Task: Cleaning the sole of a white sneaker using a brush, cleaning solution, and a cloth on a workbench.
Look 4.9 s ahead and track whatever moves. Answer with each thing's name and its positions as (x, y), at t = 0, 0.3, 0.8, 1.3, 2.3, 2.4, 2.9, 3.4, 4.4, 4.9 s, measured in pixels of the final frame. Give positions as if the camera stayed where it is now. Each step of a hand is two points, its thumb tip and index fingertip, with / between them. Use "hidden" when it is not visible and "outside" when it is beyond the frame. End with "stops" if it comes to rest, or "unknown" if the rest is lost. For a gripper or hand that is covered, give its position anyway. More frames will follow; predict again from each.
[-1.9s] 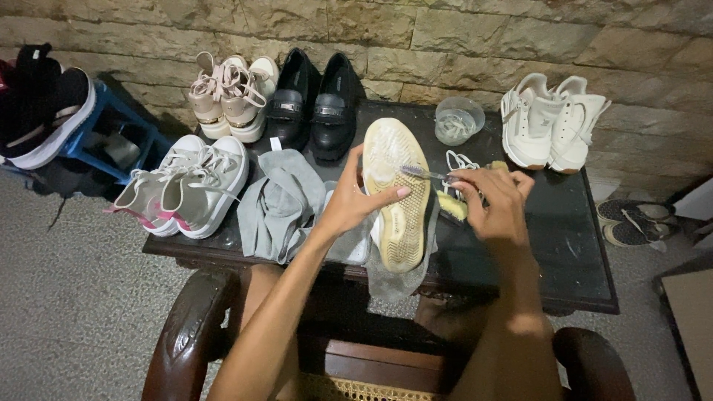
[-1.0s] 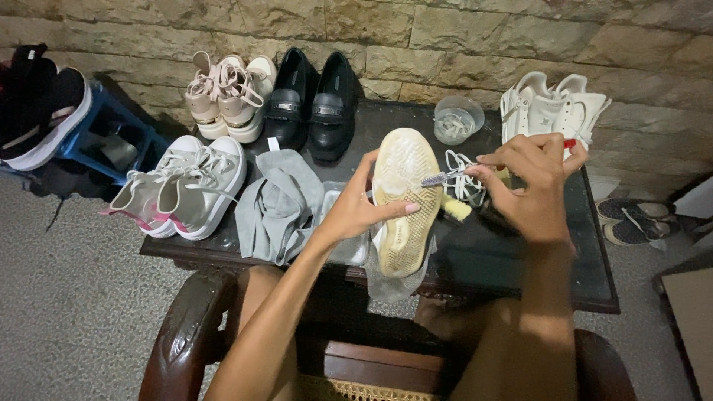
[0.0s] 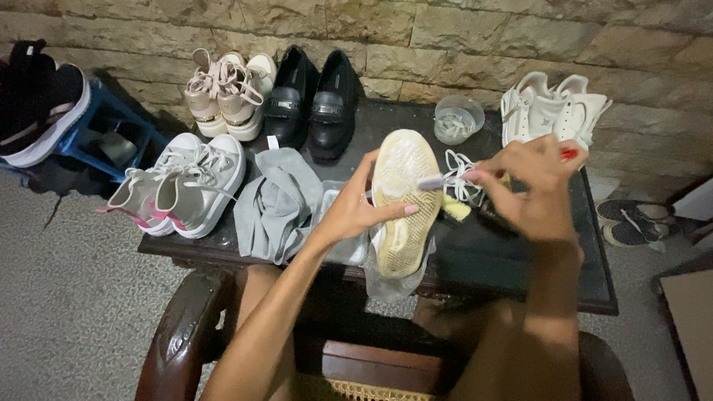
white sneaker with tan sole: (405, 203) (403, 202) (402, 200) (400, 200) (400, 200) (401, 199) (385, 194) (377, 190) (370, 188) (402, 204)
red-handled toothbrush: (479, 173) (476, 174) (477, 172) (480, 171) (465, 184) (468, 179) (484, 196) (438, 214) hidden hidden
dark gray cloth: (397, 280) (397, 280) (397, 280) (397, 280) (397, 280) (397, 280) (397, 280) (397, 280) (428, 208) (436, 183)
left hand: (410, 210)/(391, 148) (408, 208)/(389, 150) (407, 204)/(386, 147) (405, 203)/(385, 147) (407, 203)/(384, 148) (405, 201)/(383, 148) (391, 188)/(364, 140) (382, 185)/(355, 140) (371, 174)/(347, 138) (415, 203)/(385, 149)
right hand: (468, 175)/(472, 172) (468, 174)/(477, 175) (464, 168)/(472, 169) (469, 167)/(476, 167) (447, 181)/(460, 182) (455, 173)/(466, 176) (478, 193)/(477, 187) (437, 214)/(443, 216) (468, 179)/(463, 183) (433, 203)/(432, 203)

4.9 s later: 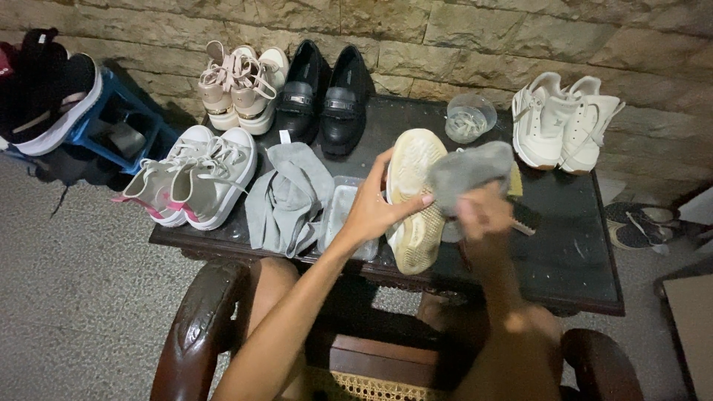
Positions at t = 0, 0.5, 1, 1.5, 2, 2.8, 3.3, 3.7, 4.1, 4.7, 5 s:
white sneaker with tan sole: (417, 200) (414, 206) (419, 209) (418, 218) (418, 215) (418, 209) (419, 208) (410, 207) (413, 199) (366, 168) (366, 167)
dark gray cloth: (468, 178) (458, 168) (453, 173) (451, 158) (462, 175) (466, 176) (474, 178) (447, 190) (483, 185) (423, 252) (442, 241)
left hand: (431, 199)/(401, 145) (428, 218)/(412, 147) (437, 226)/(426, 151) (426, 218)/(414, 147) (432, 229)/(429, 166) (433, 228)/(422, 160) (430, 224)/(414, 161) (422, 217)/(410, 157) (416, 211)/(393, 146) (364, 162)/(330, 126) (364, 161)/(329, 125)
right hand: (447, 200)/(447, 200) (416, 202)/(438, 158) (456, 170)/(462, 145) (383, 207)/(415, 153) (425, 170)/(453, 145) (455, 168)/(464, 150) (469, 181)/(489, 139) (465, 172)/(461, 142) (527, 179)/(544, 166) (411, 233)/(410, 214) (426, 194)/(423, 188)

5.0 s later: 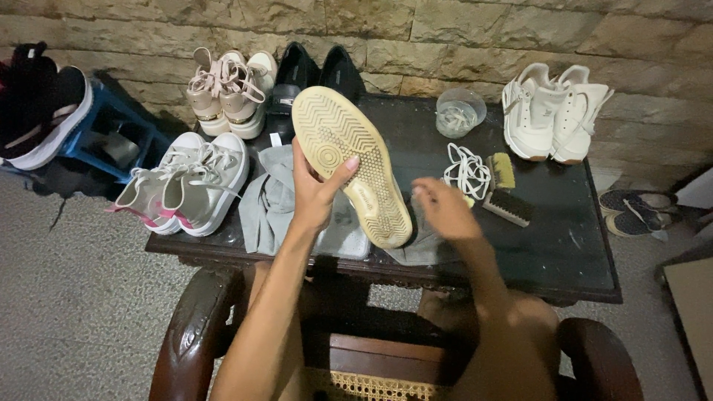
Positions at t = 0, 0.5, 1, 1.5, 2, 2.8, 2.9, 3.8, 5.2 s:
white sneaker with tan sole: (353, 166) (349, 164) (362, 171) (376, 178) (359, 171) (341, 168) (342, 168) (351, 176) (390, 198)
red-handled toothbrush: (450, 214) (450, 214) (450, 214) (450, 214) (451, 199) hidden hidden (470, 225) (470, 225)
dark gray cloth: (421, 236) (421, 236) (421, 236) (421, 236) (421, 236) (435, 199) (437, 199) (430, 259) (430, 259)
yellow-bristled brush: (467, 200) (467, 200) (447, 198) (477, 193) hidden hidden hidden (464, 198) (464, 198)
left hand: (351, 160)/(315, 125) (343, 155)/(312, 129) (360, 166)/(329, 136) (378, 177)/(345, 139) (359, 167)/(328, 134) (335, 152)/(314, 129) (337, 152)/(315, 129) (352, 169)/(322, 129) (393, 206)/(365, 144)
right hand: (417, 190)/(414, 184) (446, 222)/(439, 215) (457, 212)/(455, 188) (472, 199)/(480, 181) (444, 204)/(440, 192) (461, 185)/(457, 162) (462, 186)/(460, 161) (390, 181)/(397, 178) (402, 191)/(406, 182)

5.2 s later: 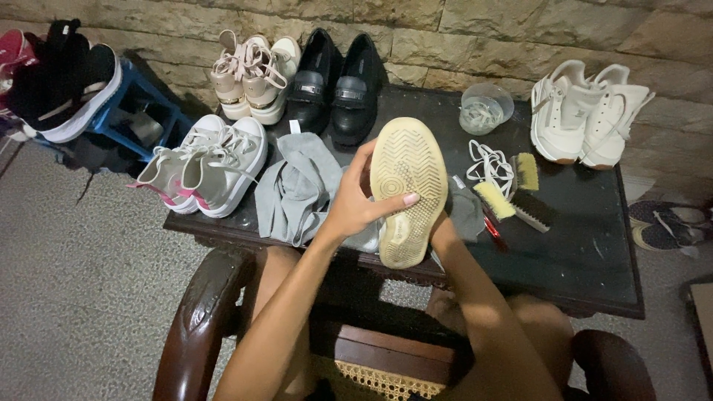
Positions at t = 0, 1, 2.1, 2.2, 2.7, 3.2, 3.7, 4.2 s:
white sneaker with tan sole: (408, 192) (422, 193) (428, 198) stops
thin metal pick: hidden (476, 166) (454, 162) (450, 164) (442, 172) (451, 169) (446, 171) (444, 175)
left hand: (410, 200)/(386, 135) (426, 204)/(405, 141) (437, 211)/(420, 146) stops
right hand: (419, 186)/(424, 178) (481, 132)/(477, 131) (460, 165)/(458, 159) (455, 169)/(453, 163) (442, 173)/(437, 170) (456, 173)/(451, 173) (450, 176)/(447, 174) (447, 178)/(442, 177)

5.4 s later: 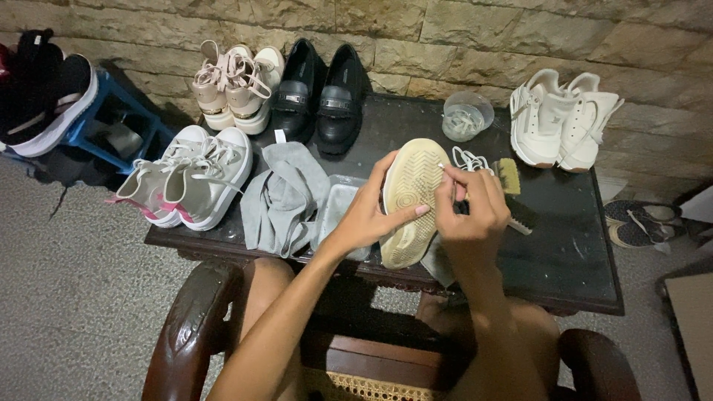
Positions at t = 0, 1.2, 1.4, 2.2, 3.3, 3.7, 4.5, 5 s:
right hand: (450, 174)/(448, 171) (441, 177)/(439, 174) (439, 178)/(436, 175) (437, 181)/(430, 177) (438, 179)/(438, 175) (442, 179)/(439, 176) (444, 178)/(439, 174) (447, 172)/(443, 167)

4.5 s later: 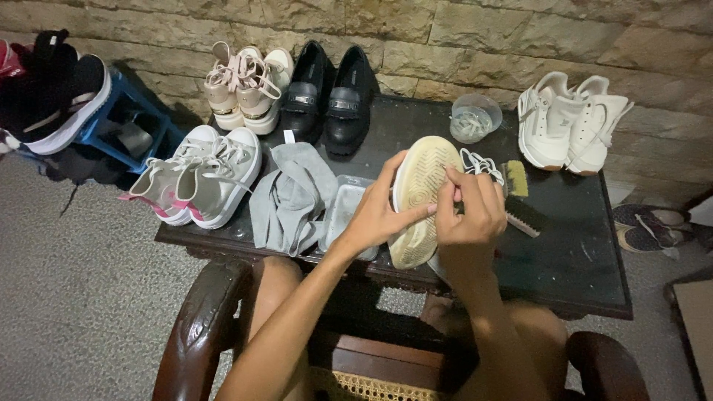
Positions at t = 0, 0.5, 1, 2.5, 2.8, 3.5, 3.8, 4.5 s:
thin metal pick: (451, 175) (451, 170) (460, 178) (454, 186) (465, 188) (470, 188) (464, 188) (470, 186)
right hand: (453, 178)/(448, 174) (456, 172)/(452, 168) (459, 175)/(455, 170) (449, 183)/(449, 183) (458, 178)/(458, 179) (464, 178)/(462, 178) (454, 180)/(453, 177) (455, 178)/(452, 174)

